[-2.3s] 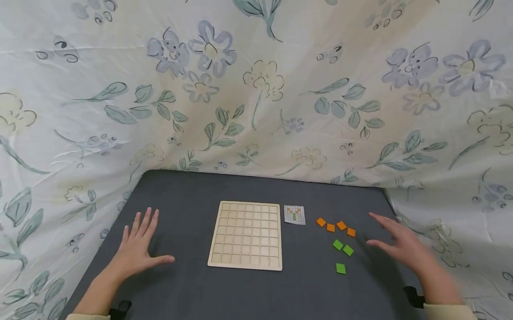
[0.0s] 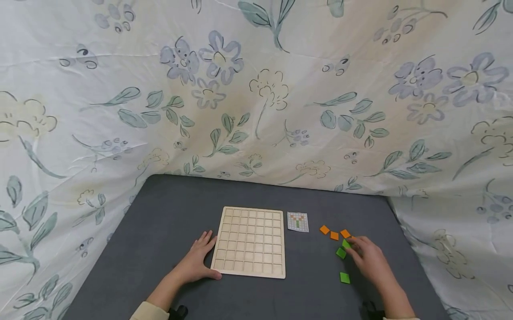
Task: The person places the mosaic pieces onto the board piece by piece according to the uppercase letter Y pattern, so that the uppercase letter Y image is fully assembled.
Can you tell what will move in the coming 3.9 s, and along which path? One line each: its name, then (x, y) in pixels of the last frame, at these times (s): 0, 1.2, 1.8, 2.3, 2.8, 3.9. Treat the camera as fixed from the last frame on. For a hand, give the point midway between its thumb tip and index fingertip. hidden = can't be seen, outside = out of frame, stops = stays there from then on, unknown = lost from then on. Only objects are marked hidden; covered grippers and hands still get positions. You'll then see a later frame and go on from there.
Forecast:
green square mosaic tile: (345, 245) (310, 238) (294, 238) (278, 241) (264, 242) (249, 254)
right hand: (348, 248) (311, 242) (295, 241) (278, 244) (264, 245) (248, 257)

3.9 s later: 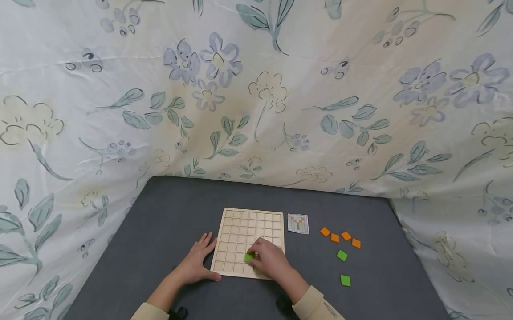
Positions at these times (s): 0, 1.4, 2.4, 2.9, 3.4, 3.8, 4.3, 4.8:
green square mosaic tile: (345, 281) (345, 281) (345, 281) (345, 281) (345, 281) (334, 296) (325, 287) (304, 271)
right hand: (248, 261) (274, 255) (315, 258) (333, 268) (344, 296) (340, 299) (330, 288) (310, 270)

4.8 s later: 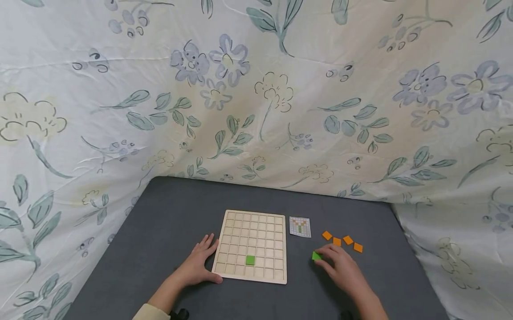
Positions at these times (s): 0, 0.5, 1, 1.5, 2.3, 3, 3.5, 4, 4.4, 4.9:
green square mosaic tile: (316, 257) (301, 252) (287, 250) (278, 247) (258, 243) (253, 248) stops
right hand: (317, 260) (301, 256) (287, 253) (278, 250) (258, 246) (252, 251) (250, 250) (252, 249) (258, 245) (273, 242)

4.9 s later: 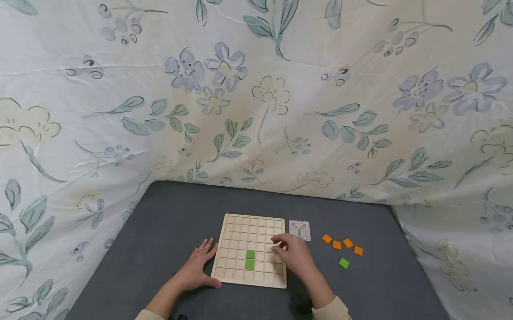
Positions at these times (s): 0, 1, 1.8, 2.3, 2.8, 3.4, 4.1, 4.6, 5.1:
green square mosaic tile: (344, 263) (344, 263) (344, 263) (344, 263) (344, 263) (344, 266) (332, 258) (318, 251) (304, 247)
right hand: (273, 245) (295, 239) (313, 249) (325, 254) (339, 261) (345, 267) (334, 259) (320, 252) (304, 248)

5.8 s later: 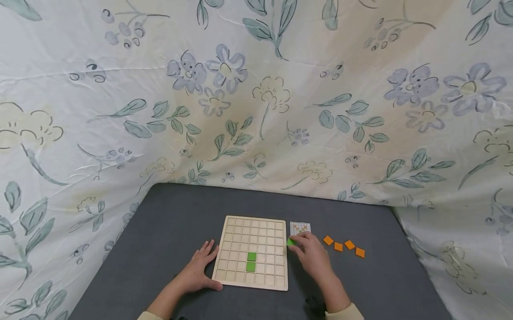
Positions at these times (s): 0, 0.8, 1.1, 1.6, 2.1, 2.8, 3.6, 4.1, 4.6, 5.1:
green square mosaic tile: (290, 243) (278, 241) (273, 241) (263, 239) (255, 241) (251, 248) (247, 256) stops
right hand: (291, 245) (279, 245) (274, 243) (264, 240) (255, 242) (250, 249) (255, 249) (263, 248) (274, 250) (286, 250)

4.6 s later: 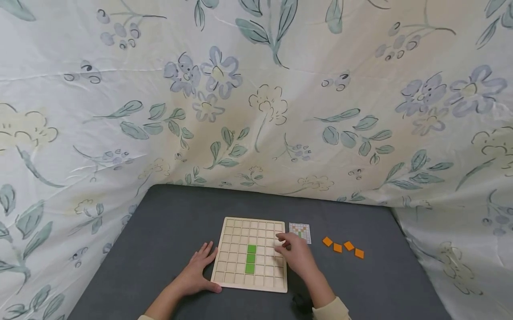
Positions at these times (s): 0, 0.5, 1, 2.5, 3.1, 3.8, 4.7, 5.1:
orange square mosaic tile: (359, 253) (359, 253) (359, 253) (359, 253) (359, 253) (350, 277) (348, 276) (334, 271)
right hand: (277, 243) (289, 244) (296, 255) (338, 266) (354, 267) (362, 272) (359, 269) (346, 263)

